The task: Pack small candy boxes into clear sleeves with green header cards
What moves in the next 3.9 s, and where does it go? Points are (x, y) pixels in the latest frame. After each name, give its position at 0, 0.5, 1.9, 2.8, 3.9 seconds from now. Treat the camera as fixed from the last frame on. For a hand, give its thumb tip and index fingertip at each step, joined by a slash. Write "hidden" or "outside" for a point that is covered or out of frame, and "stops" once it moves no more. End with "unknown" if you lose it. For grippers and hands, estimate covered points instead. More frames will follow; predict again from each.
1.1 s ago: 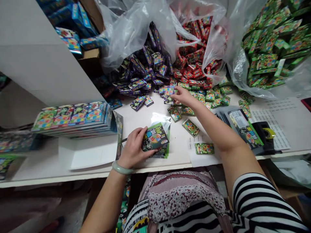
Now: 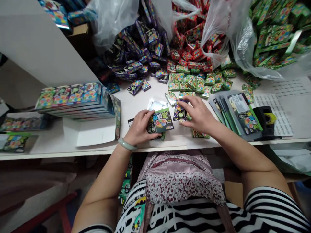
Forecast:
clear sleeve with green header card: (159, 121) (161, 122) (135, 132) (148, 125) (157, 120)
purple candy box: (180, 111) (178, 120) hidden hidden hidden
blue candy box: hidden hidden hidden (165, 86) (189, 109)
left hand: (160, 134)/(155, 111) (161, 135)/(156, 112) (138, 146)/(125, 117) (150, 136)/(142, 113) (159, 132)/(152, 109)
right hand: (180, 124)/(174, 104) (181, 131)/(171, 114) (104, 83)/(94, 76) (169, 90)/(167, 79) (186, 117)/(185, 102)

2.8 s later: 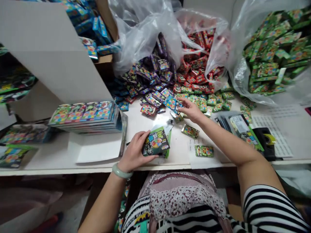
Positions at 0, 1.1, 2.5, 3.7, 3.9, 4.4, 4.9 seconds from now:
clear sleeve with green header card: (155, 142) (164, 136) (168, 139) (167, 149) (168, 153) (167, 154) (166, 156)
blue candy box: (173, 104) (194, 126) (180, 136) (166, 135) (167, 138) (167, 142) (166, 144)
left hand: (157, 153)/(151, 130) (166, 149)/(160, 126) (166, 152)/(163, 129) (161, 148)/(155, 133) (157, 139)/(157, 139) (162, 141)/(160, 140) (162, 147)/(161, 144)
right hand: (176, 108)/(175, 99) (191, 134)/(191, 119) (183, 151)/(178, 128) (174, 139)/(177, 130) (177, 139)/(177, 139) (174, 142)/(175, 139) (172, 149)/(172, 146)

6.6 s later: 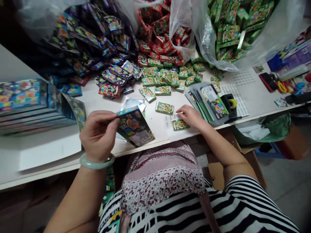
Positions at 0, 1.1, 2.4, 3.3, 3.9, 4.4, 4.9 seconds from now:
clear sleeve with green header card: (135, 127) (133, 130) hidden outside stops
clear sleeve with green header card: (133, 106) (133, 106) (133, 106) (129, 121) (126, 123) (126, 131) (134, 131)
left hand: (120, 120)/(115, 116) (124, 118)/(125, 118) unknown
right hand: (179, 113)/(176, 113) (132, 112)/(133, 111) (147, 116)/(139, 102) (141, 121)/(140, 116) (141, 119)/(137, 111) (143, 110)/(140, 99) (143, 108)/(142, 97)

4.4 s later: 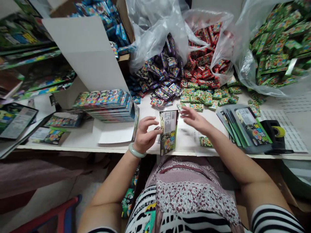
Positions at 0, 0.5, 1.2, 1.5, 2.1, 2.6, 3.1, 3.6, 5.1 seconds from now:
clear sleeve with green header card: (168, 132) (170, 135) (177, 132) (160, 118) (172, 140) (177, 144) (175, 147) (176, 148) (179, 149)
left hand: (158, 130)/(162, 133) (165, 127)/(165, 124) (171, 134)/(176, 126) (158, 122)/(158, 113) (166, 133)/(161, 124) (171, 139)/(169, 124) (167, 131)/(166, 123) (172, 131)/(168, 132) (175, 135)/(173, 133)
right hand: (182, 120)/(180, 111) (182, 118)/(182, 110) (182, 132)/(178, 130) (183, 120)/(181, 107) unknown

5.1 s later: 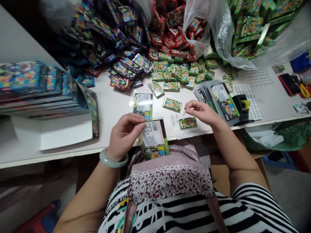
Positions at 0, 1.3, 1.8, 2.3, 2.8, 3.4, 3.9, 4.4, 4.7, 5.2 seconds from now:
clear sleeve with green header card: (154, 138) (151, 141) (131, 117) (132, 117) (133, 117) (137, 111) (138, 112) (141, 115) (142, 114) (142, 118)
green candy box: (172, 104) (172, 104) (172, 105) (174, 102) (177, 101) (170, 102) (158, 109) (156, 112) hidden hidden
left hand: (145, 125)/(142, 123) (146, 124)/(141, 123) (107, 110)/(100, 104) (112, 115)/(107, 115) (133, 128)/(123, 108) (137, 124)/(131, 98) (139, 125)/(131, 100) (140, 127)/(134, 104) (141, 127)/(134, 104) (144, 129)/(137, 107)
right hand: (183, 113)/(186, 113) (149, 118)/(147, 117) (177, 110)/(164, 101) (180, 112)/(170, 96) (179, 110)/(175, 93) (170, 113)/(166, 92) (160, 120)/(150, 99) (157, 125)/(147, 100) (159, 111)/(154, 97) (160, 108)/(157, 97)

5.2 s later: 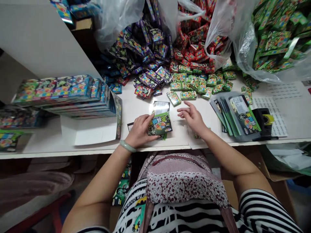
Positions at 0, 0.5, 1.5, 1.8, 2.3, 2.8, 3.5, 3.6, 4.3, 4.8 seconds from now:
clear sleeve with green header card: (159, 124) (151, 126) (153, 120) (153, 120) (157, 124) (160, 124) (153, 122) (150, 122) (154, 118) (159, 118)
red candy box: (143, 92) (143, 92) (179, 111) (181, 105) (174, 121) (174, 121) hidden hidden hidden hidden
purple candy box: hidden hidden hidden hidden (164, 74) (164, 74) (159, 72) (160, 71) (183, 110) (178, 114)
left hand: (160, 135)/(156, 114) (153, 137)/(147, 114) (155, 131)/(148, 110) (155, 131)/(147, 109) (158, 135)/(153, 111) (159, 135)/(156, 112) (155, 134)/(146, 111) (153, 134)/(144, 111) (156, 130)/(149, 107) (160, 131)/(155, 107)
right hand: (177, 116)/(175, 105) (158, 96)/(156, 93) (183, 117)/(175, 105) (180, 115)/(174, 97) (176, 130)/(167, 112) (173, 131)/(163, 110) (161, 84)/(155, 75) (160, 80)/(153, 74) (183, 119)/(180, 109) (180, 124)/(176, 111)

